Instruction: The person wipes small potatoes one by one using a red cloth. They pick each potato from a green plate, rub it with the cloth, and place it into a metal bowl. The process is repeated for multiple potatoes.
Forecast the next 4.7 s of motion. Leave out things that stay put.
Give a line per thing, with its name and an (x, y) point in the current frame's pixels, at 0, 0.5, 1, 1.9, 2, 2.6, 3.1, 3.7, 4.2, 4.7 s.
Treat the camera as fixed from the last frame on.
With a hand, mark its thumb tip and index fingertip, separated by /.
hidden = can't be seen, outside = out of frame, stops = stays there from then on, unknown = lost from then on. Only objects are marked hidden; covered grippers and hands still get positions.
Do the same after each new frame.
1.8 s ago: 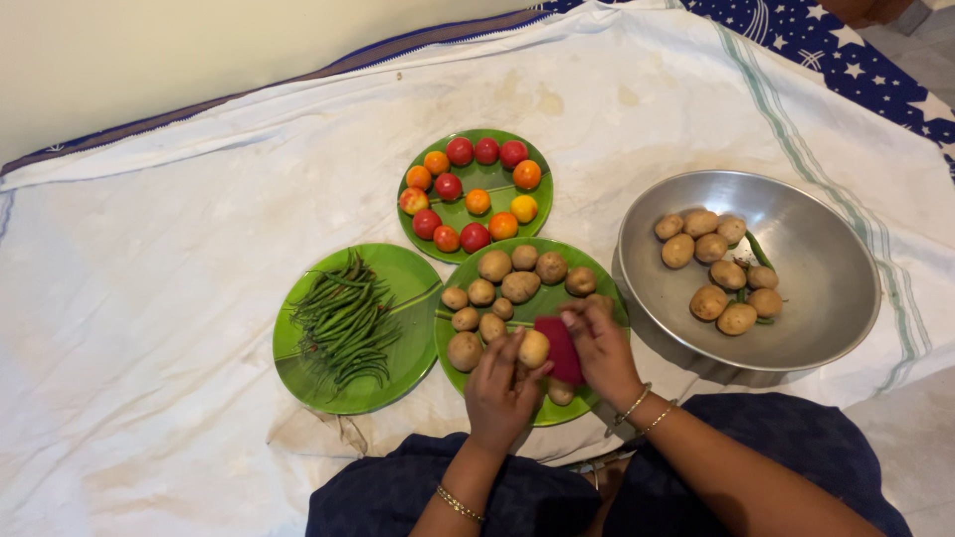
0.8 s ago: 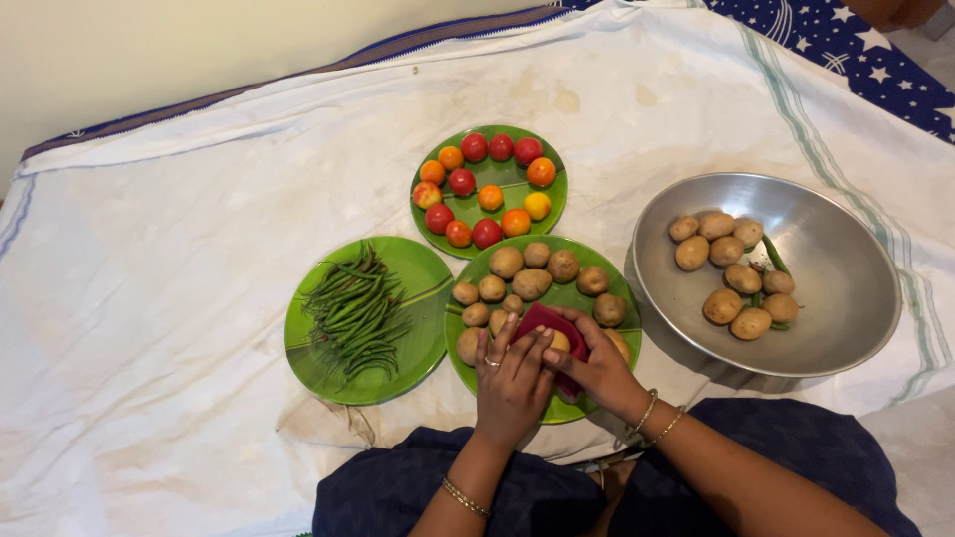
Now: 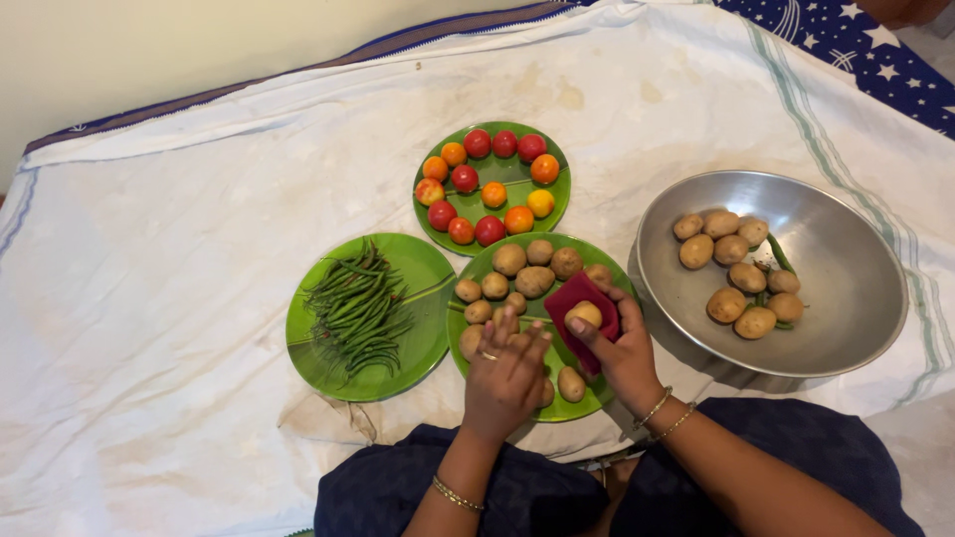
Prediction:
red cloth: (579, 313) (578, 324) (554, 410) hidden hidden (559, 444) (576, 360) (575, 364) (569, 366) (539, 342)
small pale potato: (583, 316) (595, 322) (570, 396) hidden hidden (583, 422) (600, 356) (573, 339) hidden hidden
left hand: (538, 362)/(545, 334) (470, 344)/(486, 289) (483, 364)/(505, 294) (610, 475)/(629, 421) (603, 479)/(630, 425) (572, 479)/(601, 391) (477, 393)/(520, 312) (592, 398)/(577, 337) (583, 406)/(609, 365) (556, 388)/(591, 351)
right hand: (577, 321)/(592, 287) (604, 317)/(598, 292) (546, 370)/(530, 361) (569, 429)/(537, 383) (567, 428)/(539, 393) (567, 416)/(545, 389) (598, 316)/(579, 315) (588, 325)/(564, 323) (588, 337)/(567, 338) (567, 378)/(550, 329)

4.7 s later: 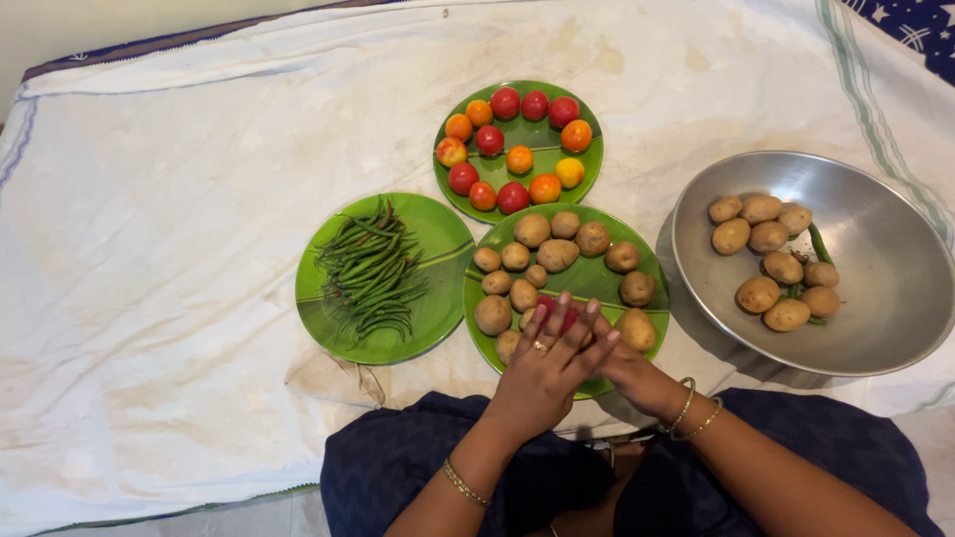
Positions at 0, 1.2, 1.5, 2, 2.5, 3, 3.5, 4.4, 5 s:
red cloth: (558, 318) (562, 319) (556, 313) (537, 358) (545, 362) (545, 362) (547, 369) (542, 352) (560, 349)
small pale potato: hidden (593, 357) (583, 347) (564, 342) (564, 344) (561, 346) (562, 344) (552, 341) (578, 331)
left hand: (573, 366)/(615, 332) (581, 376)/(625, 346) (578, 365)/(616, 334) (527, 355)/(513, 268) (552, 352)/(544, 282) (551, 361)/(548, 284) (560, 350)/(550, 287) (564, 358)/(553, 298) (545, 326)/(519, 265)
right hand: (585, 357)/(568, 304) (602, 337)/(587, 356) (598, 336)/(576, 317) (571, 373)/(567, 321) (567, 374)/(565, 325) (566, 375)/(561, 327) (564, 371)/(565, 323) (575, 357)/(562, 328) (591, 368)/(595, 316)

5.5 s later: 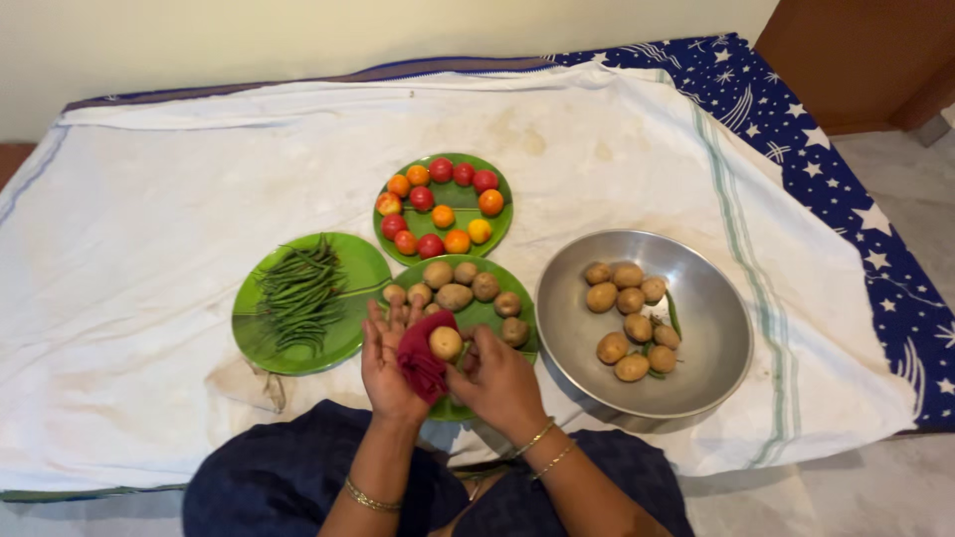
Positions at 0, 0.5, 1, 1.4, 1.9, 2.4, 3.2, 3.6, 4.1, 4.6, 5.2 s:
red cloth: (424, 357) (416, 374) (408, 381) (418, 398) (444, 380) (474, 359) hidden hidden hidden (449, 375) (465, 351)
small pale potato: (445, 343) (443, 353) (423, 372) (429, 385) hidden hidden hidden hidden hidden hidden hidden
left hand: (364, 324)/(375, 295) (372, 337)/(393, 294) (389, 348)/(396, 307) (437, 383)/(437, 353) (465, 323)/(463, 299) (578, 399)/(555, 313) (514, 307)/(496, 271) (542, 301)/(516, 312) (535, 318)/(508, 321) (544, 335)/(493, 319) (538, 333)/(492, 345)
right hand: (446, 369)/(462, 341) (444, 379)/(455, 363) (428, 393)/(435, 382) (445, 382)/(437, 400) (480, 334)/(458, 348) (545, 327)/(542, 292) (525, 306)/(498, 290) (536, 305)/(517, 290) (524, 317)/(499, 312) (457, 364)/(474, 340) (482, 341)/(471, 334)

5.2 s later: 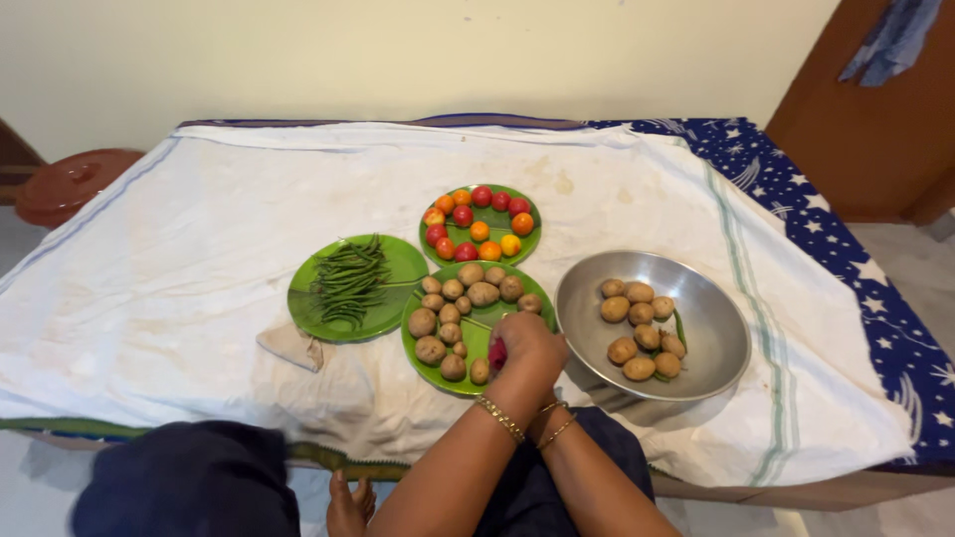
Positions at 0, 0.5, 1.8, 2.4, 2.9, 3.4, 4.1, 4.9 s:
red cloth: (497, 352) hidden (532, 359) (479, 384) (445, 377) (441, 362) (425, 381) (424, 382)
small pale potato: hidden hidden hidden hidden hidden hidden (501, 339) (476, 348)
left hand: (564, 336)/(522, 344) (551, 336)/(521, 332) (539, 367)/(515, 332) (491, 389)/(472, 349) (456, 369)/(451, 366) (440, 360)/(445, 357) (429, 378)/(422, 376) (425, 382)/(429, 381)
right hand: (511, 350)/(502, 344) (552, 336)/(504, 338) (526, 353)/(525, 348) (496, 343)/(495, 355) (463, 355)/(461, 357) (427, 386)/(450, 353) (488, 343)/(495, 316) (468, 354)/(468, 317)

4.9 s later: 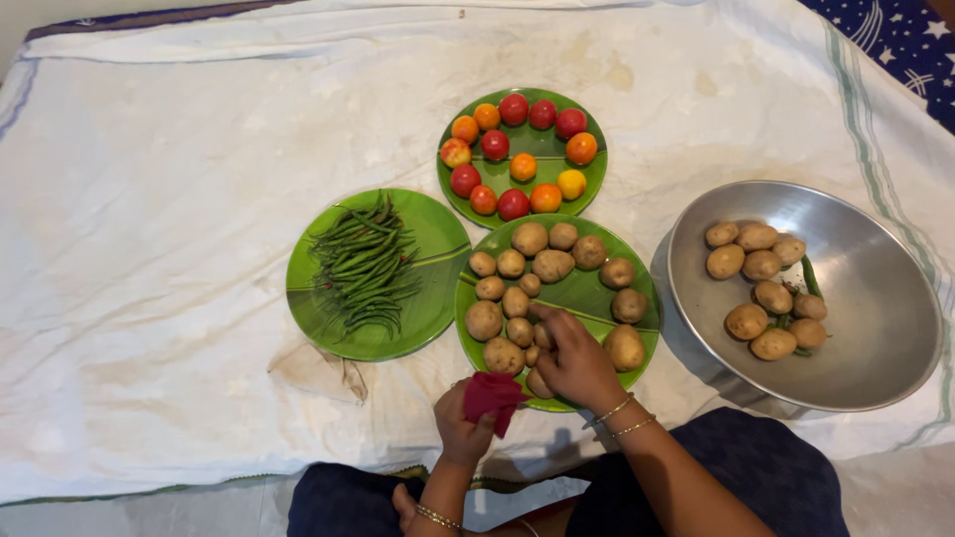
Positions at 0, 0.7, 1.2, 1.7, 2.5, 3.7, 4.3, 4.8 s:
red cloth: (491, 398) (491, 390) (484, 386) (487, 390) (529, 387) (461, 417) (463, 380) hidden
small brown potato: (807, 333) (807, 333) hidden hidden (538, 426) (460, 430) (466, 387) hidden
left hand: (497, 407)/(491, 388) (492, 399)/(485, 373) (478, 397)/(479, 369) (474, 399)/(481, 362) (503, 393)/(539, 364) (435, 422)/(458, 381) (470, 385)/(463, 362) (469, 329)/(456, 316)
right hand: (542, 354)/(533, 306) (533, 357)/(529, 313) (770, 340)/(790, 305) (785, 321)/(794, 292) (538, 457)/(550, 414) (577, 387)/(585, 371) (593, 411)/(583, 368) unknown

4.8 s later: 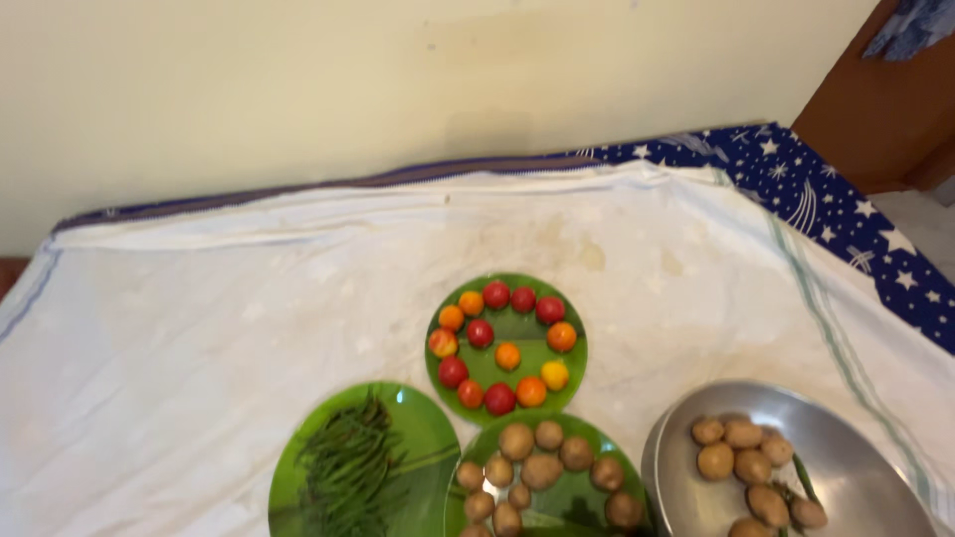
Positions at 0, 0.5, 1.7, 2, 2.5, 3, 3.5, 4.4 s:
left hand: (461, 510)/(448, 493) (451, 488)/(441, 474) outside outside outside outside outside outside

